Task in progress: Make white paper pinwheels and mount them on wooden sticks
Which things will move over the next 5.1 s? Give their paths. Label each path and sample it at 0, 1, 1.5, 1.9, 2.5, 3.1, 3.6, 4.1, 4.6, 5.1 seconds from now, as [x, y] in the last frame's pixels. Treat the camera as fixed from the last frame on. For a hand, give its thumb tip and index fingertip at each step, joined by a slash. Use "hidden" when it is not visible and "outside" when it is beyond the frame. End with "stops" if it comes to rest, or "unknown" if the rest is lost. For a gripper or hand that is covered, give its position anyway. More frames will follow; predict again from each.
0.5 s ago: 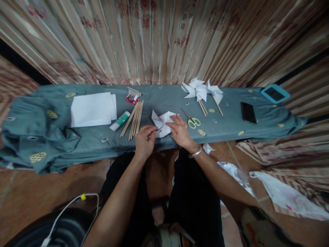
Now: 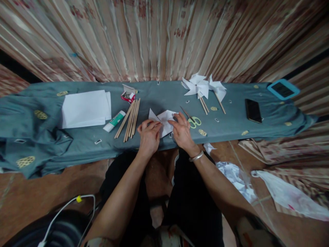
white paper pinwheel: [163, 122] [163, 122] [162, 122] [162, 122] [163, 123] [160, 121] [161, 120] [162, 119] [158, 123] [154, 122]
left hand: [158, 131]/[165, 126] [159, 132]/[166, 126] [155, 128]/[161, 123] [149, 127]/[154, 120] [151, 130]/[150, 117] [150, 126]/[141, 115] [155, 128]/[152, 120] [147, 128]/[151, 119] [158, 124]/[155, 118] [145, 118]/[147, 116]
right hand: [175, 128]/[167, 121] [172, 129]/[164, 124] [170, 129]/[162, 124] [171, 129]/[162, 123] [171, 120]/[177, 114] [168, 120]/[172, 112] [174, 117]/[176, 108] [175, 115]/[176, 108] [170, 120]/[173, 109] [169, 118]/[172, 109]

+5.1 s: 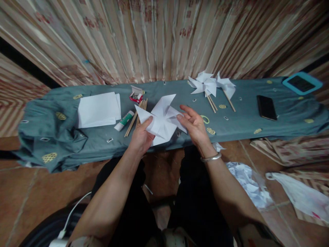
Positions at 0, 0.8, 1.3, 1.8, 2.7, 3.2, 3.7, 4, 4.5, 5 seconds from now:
white paper pinwheel: [162, 120] [158, 113] [166, 117] [170, 116] [171, 116] [171, 117] [171, 118] [171, 118] [170, 118] [174, 115]
left hand: [154, 117]/[155, 115] [148, 112]/[150, 107] [155, 113]/[157, 111] [160, 130]/[157, 123] [165, 130]/[160, 128] [165, 129]/[160, 129] [164, 131]/[160, 131] [163, 132]/[159, 131] [165, 132]/[160, 130] [161, 126]/[148, 110]
right hand: [178, 116]/[180, 107] [185, 113]/[178, 115] [172, 118]/[175, 118] [175, 120]/[176, 118] [173, 122]/[175, 121] [173, 122]/[172, 120] [171, 121]/[172, 116] [171, 122]/[172, 117] [171, 121]/[171, 117] [175, 117]/[174, 112]

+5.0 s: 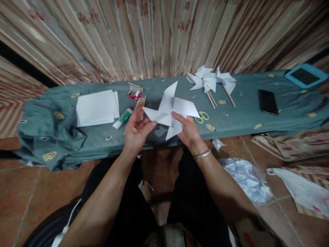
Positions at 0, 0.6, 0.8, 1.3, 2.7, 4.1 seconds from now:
white paper pinwheel: [172, 111] [165, 112] [165, 111] [164, 112] [156, 111] [168, 115]
left hand: [158, 123]/[145, 107] [170, 116]/[165, 113] [168, 116]/[164, 113] [166, 115]/[161, 113] [157, 112]/[152, 111] [171, 115]/[167, 113]
right hand: [172, 113]/[172, 108] [166, 114]/[167, 111] [165, 113]/[166, 110] [165, 114]/[165, 112] [185, 94]/[186, 90] [168, 116]/[170, 109]

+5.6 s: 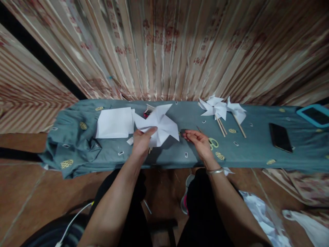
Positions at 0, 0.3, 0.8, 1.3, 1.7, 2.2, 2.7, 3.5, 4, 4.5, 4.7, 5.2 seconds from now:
white paper pinwheel: [158, 126] [117, 120] [99, 122] [100, 122] [104, 122] [105, 122] [106, 122] [135, 123] [156, 122] [162, 122] [163, 123] [168, 124]
left hand: [159, 127]/[155, 126] [123, 121]/[116, 118] [105, 125]/[98, 122] [104, 125]/[99, 123] [106, 125]/[102, 122] [108, 124]/[103, 122] [109, 124]/[105, 122] [137, 125]/[135, 123] [159, 123]/[155, 122] [164, 124]/[161, 122] [165, 125]/[163, 124] [169, 126]/[167, 126]
right hand: [186, 134]/[185, 132] [174, 135]/[173, 136] [148, 113]/[149, 113] [151, 114]/[151, 112] [150, 114]/[151, 112] [151, 114]/[151, 113] [150, 113]/[149, 115] [177, 133]/[176, 134] [182, 132]/[179, 132] [179, 136]/[176, 137] [189, 130]/[187, 131] [172, 130]/[173, 131]

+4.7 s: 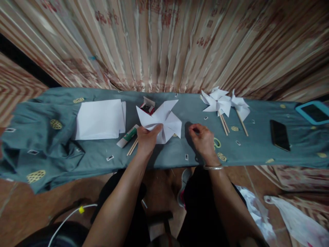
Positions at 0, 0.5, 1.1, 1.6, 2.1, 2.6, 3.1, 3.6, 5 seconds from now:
white paper pinwheel: [161, 122] [168, 125] [168, 126] [169, 127] [169, 128] [170, 128] [171, 130] [170, 130] [172, 137]
left hand: [164, 125]/[160, 123] [169, 127]/[166, 126] [171, 129]/[167, 126] [171, 130]/[168, 127] [171, 130]/[168, 129] [170, 131]/[167, 129] [173, 133]/[169, 128] [172, 134]/[168, 130] [176, 139]/[169, 134]
right hand: [190, 130]/[187, 130] [173, 131]/[174, 133] [173, 131]/[173, 131] [173, 131]/[174, 131] [173, 132]/[175, 132] [173, 133]/[175, 132] [174, 134]/[175, 134] [173, 134]/[175, 133] [175, 139]/[181, 119]

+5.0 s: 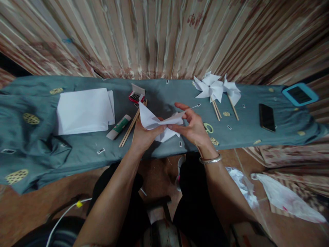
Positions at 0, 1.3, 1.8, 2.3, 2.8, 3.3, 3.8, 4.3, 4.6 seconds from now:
right hand: [167, 126]/[173, 105] [167, 124]/[170, 109] [168, 125]/[170, 110] [167, 124]/[169, 112] [167, 124]/[169, 112] [167, 125]/[168, 115] [166, 126]/[168, 118] stops

